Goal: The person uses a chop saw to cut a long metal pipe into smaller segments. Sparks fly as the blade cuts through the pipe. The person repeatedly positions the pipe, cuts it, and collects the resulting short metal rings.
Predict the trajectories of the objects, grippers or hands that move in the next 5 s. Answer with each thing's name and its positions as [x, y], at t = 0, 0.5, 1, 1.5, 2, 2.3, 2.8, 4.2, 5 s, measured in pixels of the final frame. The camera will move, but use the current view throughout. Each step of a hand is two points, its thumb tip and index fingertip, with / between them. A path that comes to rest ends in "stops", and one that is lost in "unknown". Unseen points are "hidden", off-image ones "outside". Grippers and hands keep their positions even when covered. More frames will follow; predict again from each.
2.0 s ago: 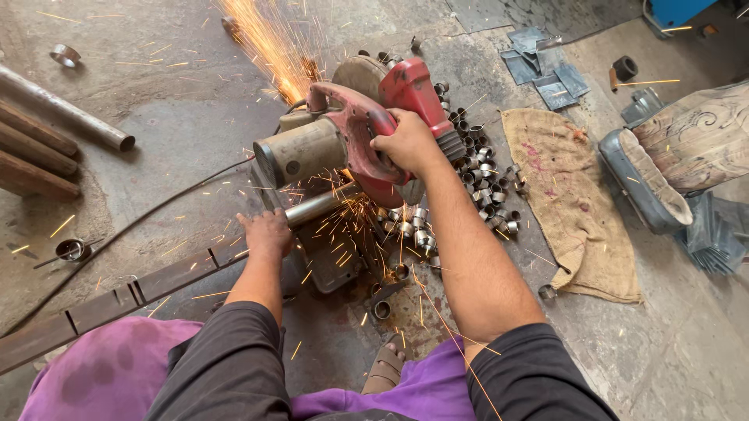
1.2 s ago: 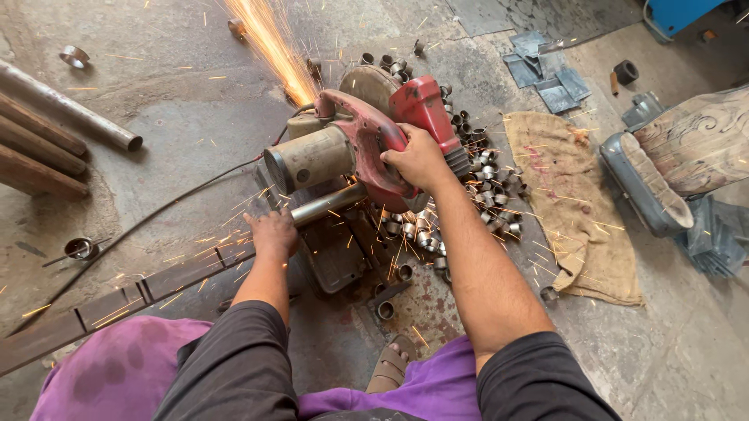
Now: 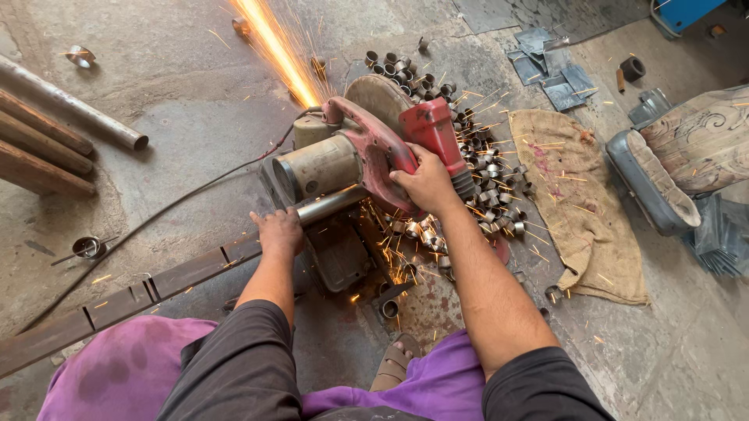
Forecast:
red chop saw head: [374, 156] [372, 158] [380, 161] [372, 95] [348, 78] [332, 59] [323, 17] [343, 35] [342, 25]
short steel pipe: [323, 207] [323, 208] [324, 209] [305, 213] [295, 187] [288, 189] [196, 98] [285, 65] [293, 64]
left hand: [291, 224]/[287, 213] [292, 224]/[288, 214] [290, 223]/[291, 211] [277, 240]/[266, 221] [277, 220]/[263, 195] [261, 212]/[256, 200] [186, 126]/[178, 115] [269, 81]/[268, 69] [284, 90]/[277, 77]
right hand: [392, 175]/[395, 150] [393, 179]/[397, 153] [398, 182]/[404, 154] [372, 75]/[375, 64] [357, 56]/[364, 51] [349, 52]/[355, 50] [372, 55]/[376, 37] [391, 59]/[393, 35] [395, 48]/[395, 27]

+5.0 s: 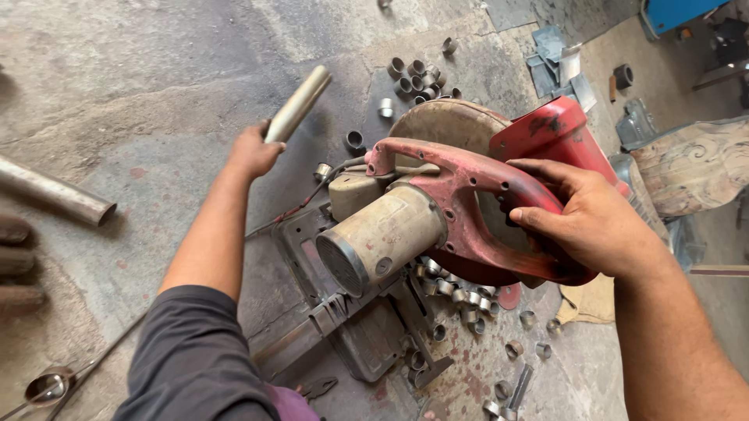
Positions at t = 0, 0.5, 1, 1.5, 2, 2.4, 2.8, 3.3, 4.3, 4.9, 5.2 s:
red chop saw head: [459, 205] [455, 196] [433, 190] [391, 172] [304, 155] stops
short steel pipe: [295, 109] [332, 159] [189, 200] [285, 359] [459, 334] [458, 305] [451, 367] [429, 365] [418, 320] [436, 269] [433, 297]
left hand: [283, 147]/[271, 123] [313, 176]/[313, 154] [155, 233]/[155, 198] [244, 410]/[239, 353] [438, 386]/[412, 330] [444, 385]/[433, 331] [345, 408]/[328, 376] outside/[324, 396] outside/[294, 392] outside/[291, 395] [298, 419]/[280, 387]
right hand: [516, 218]/[508, 168] [508, 206]/[499, 163] [502, 191]/[497, 165] [504, 227]/[518, 189] [493, 363]/[469, 361] [447, 337]/[438, 329] [468, 412]/[466, 398] [450, 389]/[449, 366] [437, 347]/[442, 320] [439, 299]/[449, 286] [446, 327]/[453, 305]

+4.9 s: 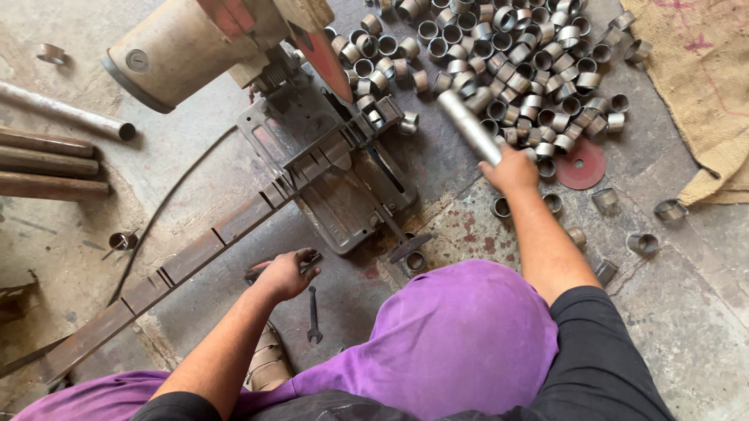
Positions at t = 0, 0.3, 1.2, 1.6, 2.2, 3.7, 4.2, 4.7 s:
short steel pipe: [475, 133] [473, 165] [470, 101] [434, 87] [406, 56] [436, 7] [344, 47] [442, 7]
left hand: [317, 270]/[313, 251] [310, 264]/[302, 244] [297, 245]/[286, 220] [276, 246]/[252, 211] [280, 227]/[262, 202] [281, 254]/[276, 227] [279, 260]/[273, 233] [276, 261]/[271, 232]
right hand: [481, 167]/[501, 151] [490, 196]/[507, 172] [469, 130]/[492, 127] [456, 123]/[461, 98] [427, 80]/[435, 65] [460, 34]/[463, 8] [357, 68]/[367, 46] [443, 39]/[462, 30]

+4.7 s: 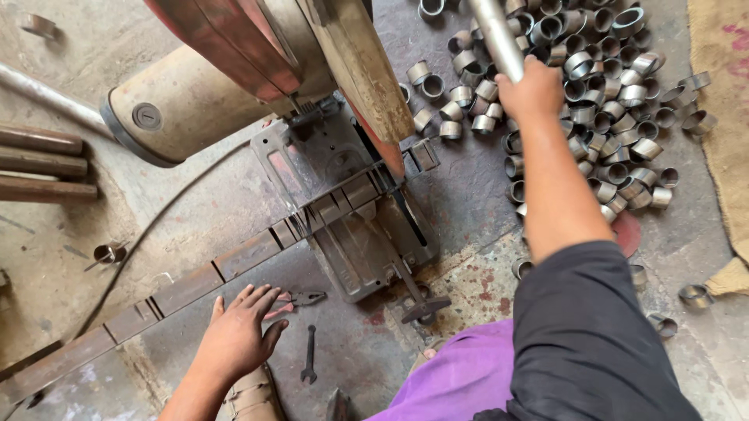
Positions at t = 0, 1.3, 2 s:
short steel pipe: [500, 41] [477, 90] [510, 89]
left hand: [283, 327]/[277, 288] [298, 325]/[295, 288] [310, 305]/[312, 267]
right hand: [495, 80]/[518, 70] [494, 134]/[517, 105] [519, 128]/[549, 103]

